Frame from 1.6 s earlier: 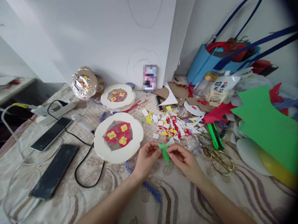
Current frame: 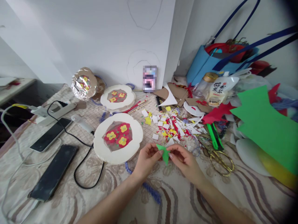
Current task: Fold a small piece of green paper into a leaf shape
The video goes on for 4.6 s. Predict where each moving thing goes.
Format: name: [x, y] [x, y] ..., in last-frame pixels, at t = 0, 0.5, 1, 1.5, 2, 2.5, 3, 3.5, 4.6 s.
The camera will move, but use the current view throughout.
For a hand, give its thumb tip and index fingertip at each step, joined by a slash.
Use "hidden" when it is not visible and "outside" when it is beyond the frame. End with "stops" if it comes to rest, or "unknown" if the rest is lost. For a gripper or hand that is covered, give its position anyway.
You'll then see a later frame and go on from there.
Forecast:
left hand: [164, 151]/[161, 150] [168, 156]/[163, 153] [168, 156]/[163, 154] [170, 160]/[165, 154] [161, 148]/[158, 152] [164, 151]/[161, 153] [165, 151]/[161, 151] [164, 151]/[158, 143] [163, 151]/[163, 150]
right hand: [170, 154]/[168, 152] [169, 154]/[167, 148] [170, 154]/[168, 148] [171, 151]/[170, 146] [169, 159]/[164, 154] [168, 156]/[167, 157] stops

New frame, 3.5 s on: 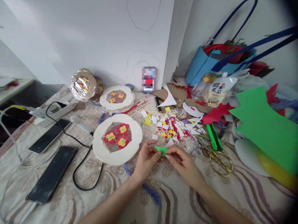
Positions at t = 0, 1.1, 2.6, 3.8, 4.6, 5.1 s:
small folded green paper: [162, 151] [164, 151] [165, 154] [165, 156] [163, 152] [162, 152]
left hand: [163, 152]/[157, 144] [163, 152]/[162, 151] [165, 155]/[161, 151] [166, 155]/[161, 156] [163, 152]/[159, 154] [163, 150]/[158, 153]
right hand: [168, 156]/[166, 156] [168, 157]/[167, 157] [168, 153]/[168, 155] [168, 154]/[168, 158] [169, 141]/[165, 136] [157, 90]/[151, 81]

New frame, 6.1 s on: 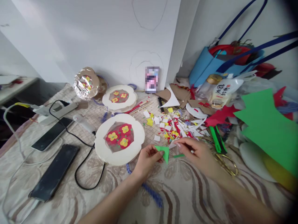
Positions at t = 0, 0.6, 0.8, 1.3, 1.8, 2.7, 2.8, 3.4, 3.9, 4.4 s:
small folded green paper: [164, 152] [168, 156] [167, 155] [168, 155] [169, 155] [170, 158] [170, 159] [168, 155] stops
left hand: [165, 151]/[161, 154] [169, 157]/[161, 149] [167, 154]/[162, 150] [169, 158]/[165, 153] [170, 157]/[166, 156] [169, 156]/[169, 159] [169, 156]/[169, 159] [170, 157]/[167, 158] [171, 161]/[164, 154] [170, 159]/[166, 156]
right hand: [179, 145]/[174, 145] [176, 157]/[169, 157] [175, 158]/[171, 159] [171, 158]/[172, 160] [172, 158]/[174, 160] [173, 159]/[176, 163] [173, 159]/[176, 164] [173, 160]/[172, 162] [171, 158]/[174, 162] [172, 157]/[174, 160]

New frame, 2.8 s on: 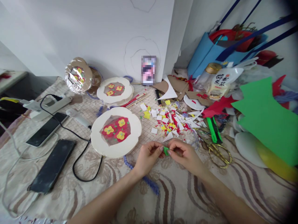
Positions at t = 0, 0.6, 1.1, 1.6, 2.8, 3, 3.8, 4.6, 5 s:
left hand: [165, 148]/[165, 150] [166, 149]/[163, 150] [167, 152]/[160, 146] [166, 150]/[162, 147] [167, 149]/[164, 148] [167, 149]/[164, 150] stops
right hand: [169, 150]/[172, 155] [169, 151]/[168, 153] [167, 150]/[170, 153] [168, 148]/[170, 151] [168, 149]/[172, 152] [169, 150]/[172, 153] [169, 150]/[172, 154] [168, 147]/[168, 146] [167, 150]/[171, 152]

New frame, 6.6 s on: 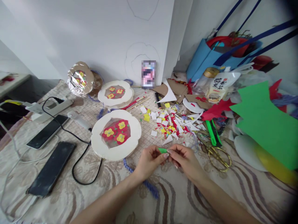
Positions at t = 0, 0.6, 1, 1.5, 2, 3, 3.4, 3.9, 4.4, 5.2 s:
small folded green paper: [163, 151] [165, 151] [166, 149] [160, 145] [158, 144] [160, 146] stops
left hand: [168, 154]/[165, 157] [163, 147]/[165, 155] [165, 149]/[165, 154] [161, 146]/[158, 149] [159, 143]/[156, 147] [160, 144]/[157, 147] stops
right hand: [168, 150]/[169, 156] [169, 149]/[171, 155] [170, 147]/[172, 154] [167, 116]/[162, 114] [156, 83]/[148, 77] [163, 89]/[161, 88] [162, 89]/[159, 87] [162, 88]/[155, 82] [157, 82]/[148, 78] [164, 96]/[157, 90]

